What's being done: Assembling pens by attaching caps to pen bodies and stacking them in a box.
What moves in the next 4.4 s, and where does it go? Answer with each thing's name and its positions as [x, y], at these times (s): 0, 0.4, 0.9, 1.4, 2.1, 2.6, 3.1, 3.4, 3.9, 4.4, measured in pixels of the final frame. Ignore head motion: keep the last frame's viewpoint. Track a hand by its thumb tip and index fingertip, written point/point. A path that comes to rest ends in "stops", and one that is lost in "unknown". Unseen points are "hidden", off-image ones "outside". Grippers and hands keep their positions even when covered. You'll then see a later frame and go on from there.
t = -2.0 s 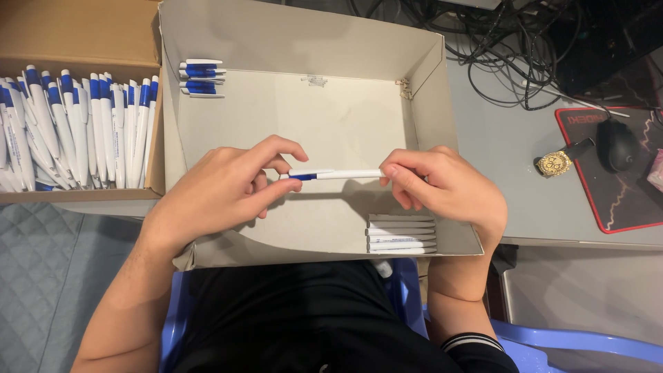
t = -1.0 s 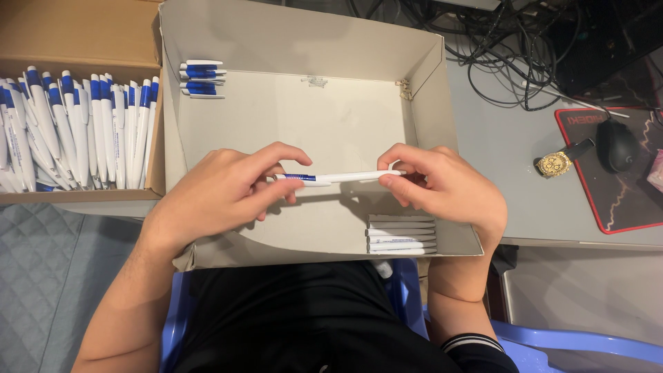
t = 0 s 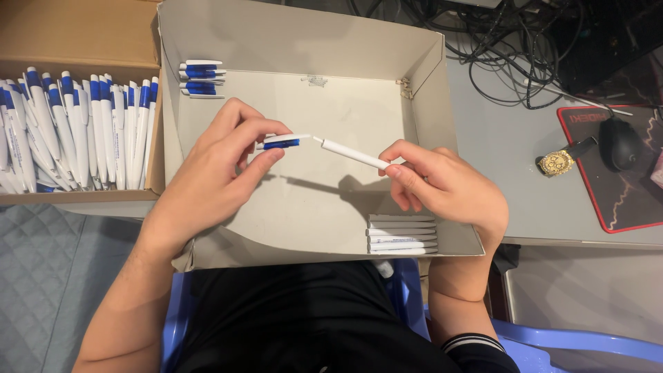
white pen barrel: [360, 156] [355, 171] [356, 175] [354, 176] [353, 177] [353, 177] [352, 179] [355, 177] [357, 179] [388, 189]
blue pen cap with white clip: [280, 142] [273, 141] [369, 67] [349, 61] [329, 54] hidden hidden hidden [203, 106] [203, 106]
left hand: [278, 152]/[293, 140] [270, 152]/[287, 143] [347, 72]/[350, 72] [385, 65]/[399, 72] [288, 40]/[295, 46] [174, 57]/[184, 67] [176, 69]/[186, 79] [218, 97]/[213, 84] [300, 179]/[294, 183] [314, 187]/[346, 180]
right hand: [390, 172]/[387, 179] [385, 177]/[386, 189] [386, 180]/[384, 187] [387, 179]/[388, 189] [386, 181]/[384, 188] [384, 181]/[383, 190] [384, 183]/[381, 188] [384, 182]/[382, 187] [385, 182]/[381, 183] [382, 196]/[371, 185]

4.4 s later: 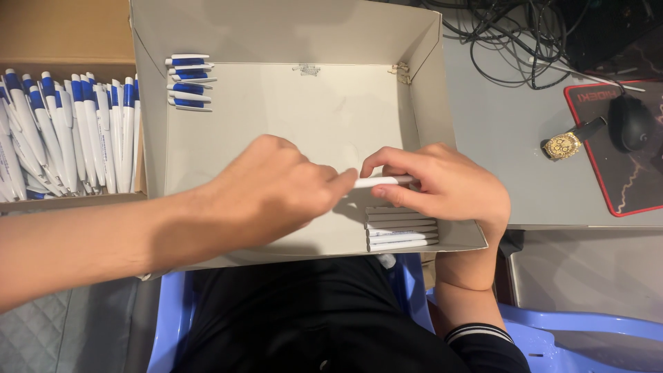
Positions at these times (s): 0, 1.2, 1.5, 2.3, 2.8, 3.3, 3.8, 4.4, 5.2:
white pen barrel: [383, 181] [384, 184] [383, 184] [386, 183] [385, 183] [382, 184] [382, 189] [385, 188] [393, 193]
thin white ink refill: [355, 184] [329, 189] [318, 189] [221, 226] hidden hidden hidden hidden hidden
left hand: [307, 182]/[340, 173] [235, 188]/[274, 190] [219, 189]/[255, 195] [187, 196]/[198, 212] [174, 211]/[197, 216] [324, 209]/[332, 199] [348, 201]/[349, 209] [315, 135]/[311, 137] [281, 65]/[279, 62]
right hand: [377, 189]/[366, 178] [379, 187]/[357, 186] [379, 188]/[359, 185] [377, 185]/[356, 184] [382, 185]/[362, 183] [379, 187]/[367, 186] [376, 191]/[363, 194] [377, 191]/[373, 193] [389, 194]/[386, 195]

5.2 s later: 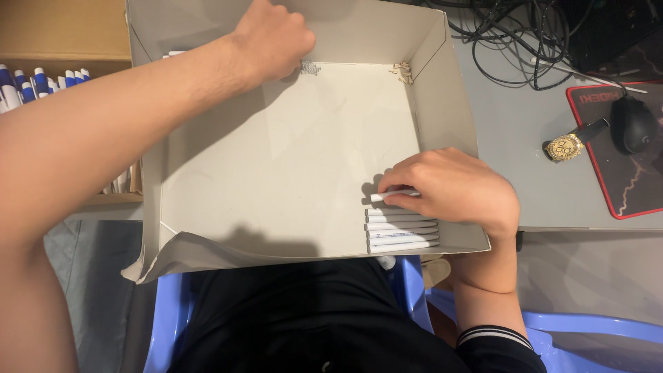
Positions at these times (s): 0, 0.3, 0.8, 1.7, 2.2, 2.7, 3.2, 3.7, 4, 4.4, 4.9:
white pen barrel: [396, 195] [396, 200] [391, 208] [399, 205] stops
white pen barrel: hidden hidden hidden hidden hidden [254, 143] [339, 180] [354, 171] stops
blue pen cap with white clip: hidden hidden hidden hidden hidden [173, 129] [282, 175] [296, 178] stops
left hand: [282, 63]/[279, 60] [277, 55]/[279, 55] [152, 30]/[161, 26] [114, 93]/[108, 76] unknown
right hand: [391, 196]/[388, 197] [392, 199]/[391, 203] [388, 206]/[383, 206] [381, 208]/[379, 198] [383, 205]/[377, 192] [379, 200]/[366, 172] [380, 190]/[375, 182] [398, 159]/[412, 189] stops

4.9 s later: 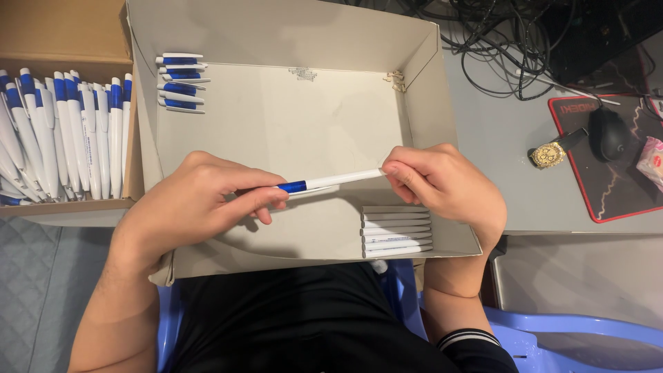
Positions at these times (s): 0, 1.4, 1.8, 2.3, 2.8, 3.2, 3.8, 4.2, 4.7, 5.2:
blue pen cap with white clip: [291, 188] [289, 179] [288, 180] [288, 183] [288, 171] [289, 179] stops
left hand: [278, 197]/[285, 206] [269, 172]/[261, 211] [269, 172]/[256, 212] [272, 172]/[253, 211] [286, 197]/[300, 170] [281, 192]/[291, 181] [283, 192]/[292, 180] [277, 185]/[293, 169] [275, 181]/[295, 167] [283, 197]/[290, 178]
right hand: [392, 164]/[407, 191] [385, 173]/[389, 185] [381, 178]/[386, 178] [378, 184]/[387, 181] [387, 169]/[389, 184] [388, 165]/[399, 191] [387, 168]/[389, 187] [380, 176]/[384, 179] [378, 183]/[386, 175] [389, 164]/[396, 189]

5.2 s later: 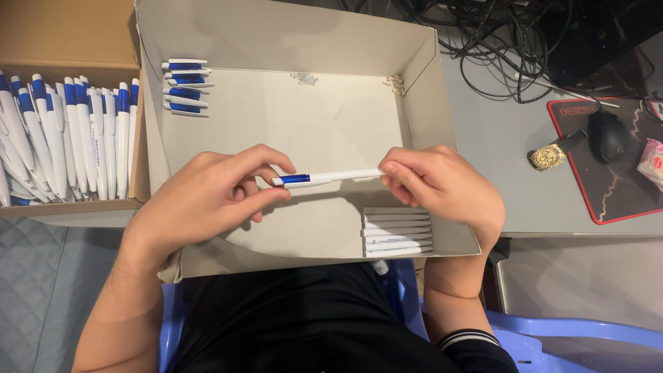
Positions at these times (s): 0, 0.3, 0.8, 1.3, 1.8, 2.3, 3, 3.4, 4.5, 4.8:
white pen barrel: [351, 175] [351, 174] [352, 173] [354, 176] [353, 171] [353, 171] [354, 173] [355, 167] [356, 158] [354, 167]
blue pen cap with white clip: [293, 180] [293, 180] [294, 176] [295, 181] [294, 175] [294, 175] [294, 176] [294, 163] [277, 146] [266, 138]
left hand: [285, 197]/[292, 179] [284, 191]/[289, 184] [282, 184]/[282, 197] [280, 179]/[274, 215] [285, 190]/[293, 172] [281, 182]/[288, 183] [278, 175]/[280, 199] [285, 186]/[295, 166] [264, 154]/[273, 142] [252, 148]/[260, 134]
right hand: [388, 165]/[396, 189] [389, 166]/[395, 189] [382, 175]/[387, 176] [379, 180]/[387, 173] [388, 164]/[395, 188] [383, 172]/[386, 177] [380, 180]/[384, 175] [388, 166]/[389, 183] [389, 168]/[386, 173] [386, 175]/[383, 178]

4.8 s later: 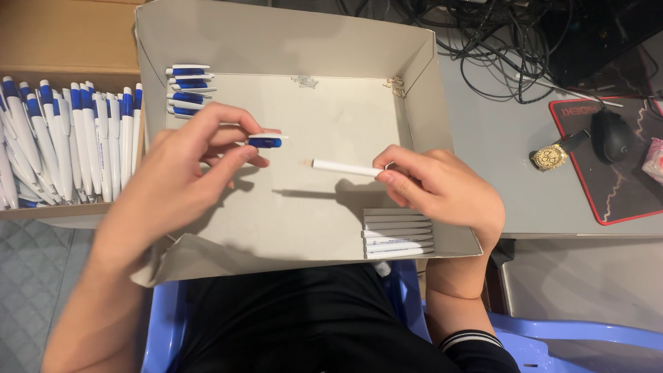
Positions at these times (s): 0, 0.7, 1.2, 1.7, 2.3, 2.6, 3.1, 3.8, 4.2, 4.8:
white pen barrel: [353, 169] [349, 177] [351, 173] [353, 166] [369, 175] [371, 166] [368, 167] [380, 155] [386, 142] [321, 70]
blue pen cap with white clip: [264, 141] [203, 73] [194, 78] [185, 85] stops
thin white ink refill: hidden hidden hidden hidden hidden [339, 163] [336, 168] [311, 163] [285, 174] [212, 238]
left hand: [252, 151]/[260, 136] [166, 67]/[180, 64] [162, 77]/[180, 79] [298, 171]/[314, 149] [341, 180]/[341, 171] [327, 165]/[316, 161] [325, 171]/[313, 173] [257, 164]/[241, 179] [236, 171]/[222, 183] [182, 199]/[169, 218]
right hand: [385, 176]/[382, 180] [381, 181]/[380, 188] [382, 180]/[380, 183] [383, 175]/[379, 178] [360, 186]/[358, 168] [366, 175]/[343, 158] [361, 176]/[346, 163] [371, 159]/[361, 158] [369, 145]/[366, 150] [331, 70]/[328, 76]

